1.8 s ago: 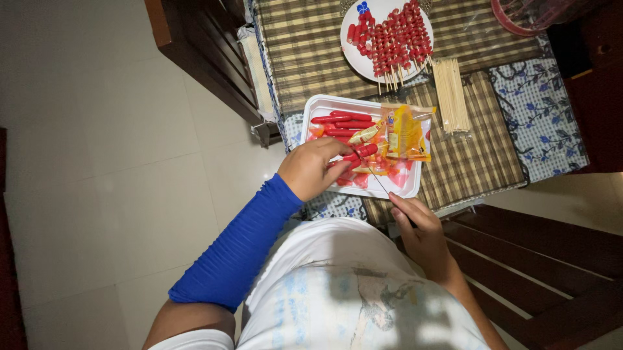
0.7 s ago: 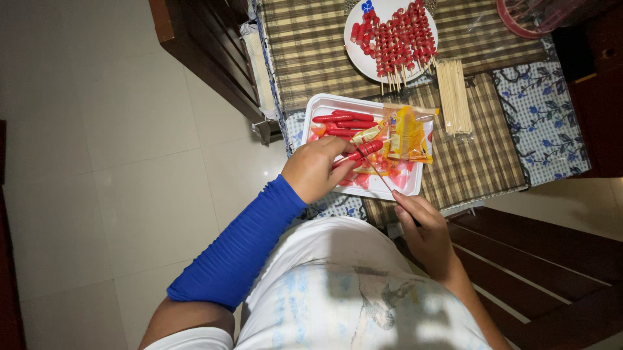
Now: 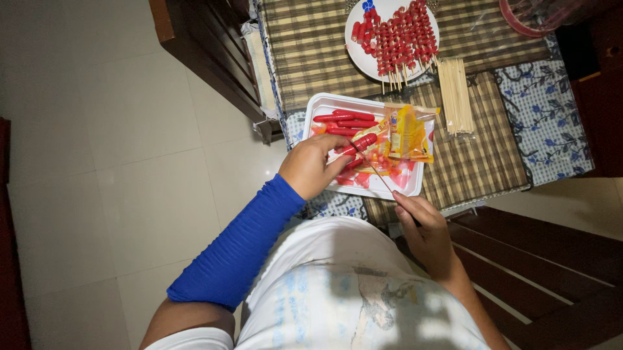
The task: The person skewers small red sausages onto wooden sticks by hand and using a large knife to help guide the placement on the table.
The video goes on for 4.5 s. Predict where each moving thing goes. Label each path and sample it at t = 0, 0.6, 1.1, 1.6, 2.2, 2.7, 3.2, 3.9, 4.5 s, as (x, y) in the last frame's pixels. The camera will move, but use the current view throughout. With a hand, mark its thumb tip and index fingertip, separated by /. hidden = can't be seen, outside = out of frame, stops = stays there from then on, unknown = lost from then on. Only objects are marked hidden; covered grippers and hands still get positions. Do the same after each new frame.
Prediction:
large black-handled knife: (383, 181) (454, 109) (413, 129) (387, 169) (386, 172) (385, 183) (386, 185) (390, 187) (389, 189)
red sausage on a wooden skewer: (359, 145) (378, 162) (368, 146) (369, 145) (370, 150) (368, 156) (369, 155) stops
left hand: (348, 157)/(346, 141) (362, 174)/(366, 157) (348, 160)/(351, 167) (350, 157)/(352, 170) (349, 162)/(351, 171) (350, 171)/(347, 162) (352, 169)/(346, 155) (357, 165)/(350, 150) (357, 171)/(352, 158)
right hand: (399, 211)/(396, 195) (413, 150)/(411, 150) (414, 167)/(418, 153) (402, 194)/(403, 182) (399, 198)/(400, 184) (396, 206)/(397, 191) (398, 210)/(398, 194) (400, 215)/(402, 199) (398, 216)/(400, 200)

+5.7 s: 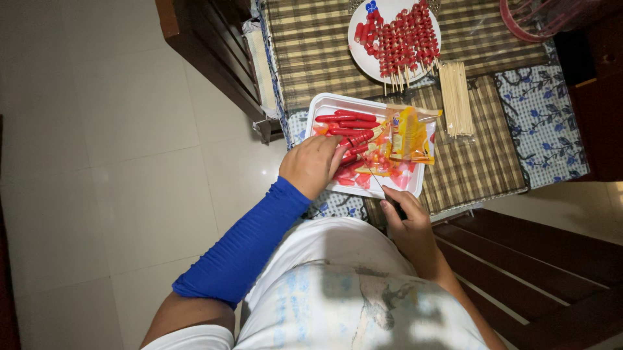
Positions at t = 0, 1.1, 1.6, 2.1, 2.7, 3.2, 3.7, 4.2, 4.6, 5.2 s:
red sausage on a wooden skewer: (354, 141) (356, 139) (358, 140) (359, 142) (361, 143) (364, 144) (365, 144) stops

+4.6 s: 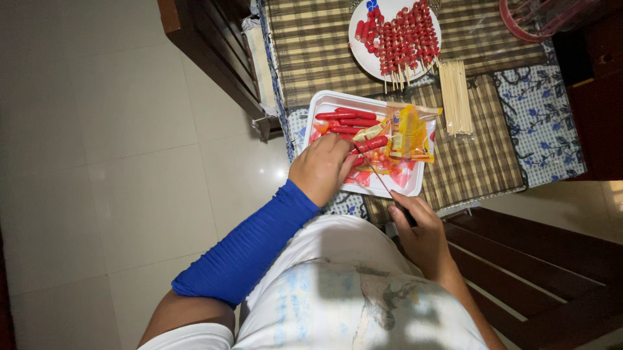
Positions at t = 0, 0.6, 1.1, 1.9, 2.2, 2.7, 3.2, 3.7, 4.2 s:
large black-handled knife: (385, 185) (385, 186) (387, 186) (385, 188) (386, 188) (418, 156) (453, 115) (409, 151) (387, 168)
red sausage on a wooden skewer: (368, 145) (369, 143) (371, 146) (370, 149) (371, 150) (372, 156) (386, 159) (378, 143) (377, 141)
left hand: (353, 158)/(347, 148) (353, 155)/(347, 146) (355, 157)/(348, 144) (355, 160)/(348, 151) (357, 163)/(350, 157) (360, 167)/(353, 160) (368, 173)/(365, 149) (358, 156)/(363, 154) (353, 155)/(360, 152)
right hand: (393, 210)/(394, 194) (392, 210)/(394, 193) (393, 210)/(395, 194) (393, 211)/(394, 195) (392, 212)/(393, 195) (407, 194)/(410, 182) (418, 148)/(417, 152) (418, 180)/(414, 166) (408, 195)/(405, 182)

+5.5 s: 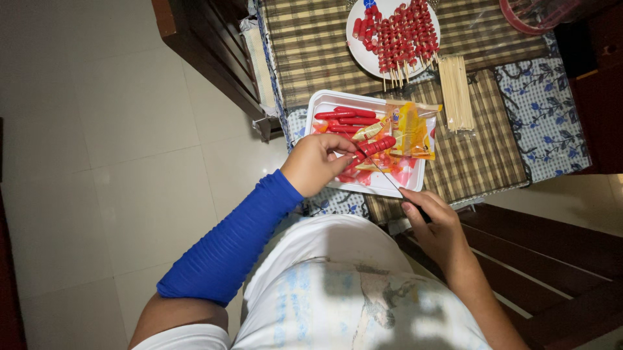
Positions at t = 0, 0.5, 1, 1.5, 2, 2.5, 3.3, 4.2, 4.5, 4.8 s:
large black-handled knife: (392, 182) (393, 184) (393, 184) (393, 184) (393, 185) (394, 187) (390, 187) (391, 195) (460, 143) (453, 119)
red sausage on a wooden skewer: (376, 147) (376, 144) (379, 140) (381, 132) (380, 131) (385, 131) (383, 124) (370, 141) (388, 150) (394, 155)
left hand: (348, 161)/(350, 152) (347, 158)/(345, 151) (351, 160)/(348, 152) (363, 148)/(353, 140) (360, 148)/(352, 145) (362, 147)/(354, 140) (359, 151)/(362, 138) (347, 159)/(356, 145) (352, 171)/(364, 157) (358, 175)/(368, 163)
right hand: (405, 206)/(404, 191) (406, 207)/(404, 193) (407, 212)/(404, 197) (404, 211)/(403, 194) (402, 213)/(402, 197) (401, 212)/(402, 196) (397, 216)/(398, 199) (409, 229)/(402, 214) (431, 177)/(429, 168) (421, 149)/(418, 154)

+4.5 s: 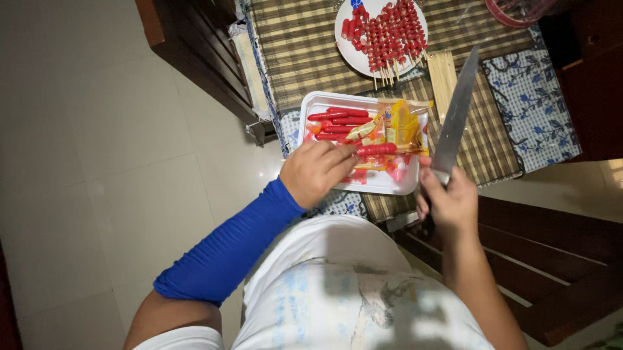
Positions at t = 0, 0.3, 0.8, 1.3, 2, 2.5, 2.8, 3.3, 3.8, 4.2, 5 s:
large black-handled knife: (449, 139) (439, 115) (421, 132) (385, 165) (385, 169) (391, 181) (394, 185) (394, 188) (394, 187) (404, 170) (362, 146)
red sausage on a wooden skewer: (377, 150) (384, 154) (379, 144) (381, 142) (385, 147) (390, 155) (391, 157) (391, 158) (391, 152) (377, 141) (364, 119)
left hand: (343, 172)/(354, 157) (349, 175)/(358, 163) (348, 164)/(357, 159) (347, 163)/(359, 158) (349, 166)/(361, 161) (351, 169)/(363, 165) (356, 173)/(365, 168) (352, 175)/(365, 165) (353, 174)/(362, 161) (345, 162)/(356, 141) (344, 156)/(357, 136)
right hand: (422, 173)/(419, 165) (410, 147)/(407, 152) (418, 164)/(419, 152) (401, 193)/(400, 180) (402, 196)/(401, 183) (406, 204)/(403, 191) (408, 208)/(405, 193) (407, 211)/(405, 196) (407, 209)/(406, 195) (412, 203)/(412, 189) (369, 175)/(377, 152)

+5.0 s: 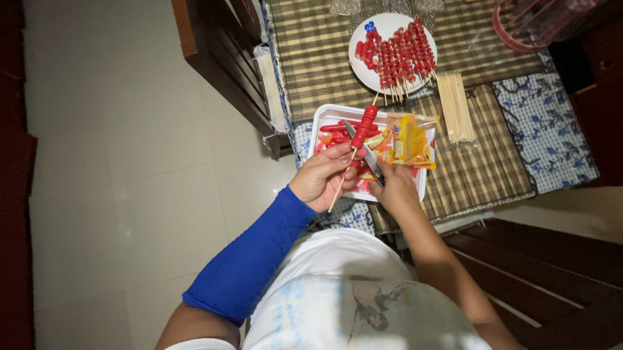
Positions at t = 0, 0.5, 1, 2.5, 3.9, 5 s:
red sausage on a wooden skewer: (364, 127) (366, 113) (354, 134) (352, 125) (349, 134) (347, 144)
left hand: (345, 162)/(358, 144) (361, 144)/(359, 124) (344, 125)/(357, 119) (347, 130)/(351, 118) (340, 116)/(354, 115) (337, 125)/(346, 112)
right hand: (374, 183)/(381, 161) (362, 187)/(357, 181) (363, 207)/(357, 201) (360, 194)/(358, 190) (362, 201)/(359, 197) (374, 207)/(370, 203)

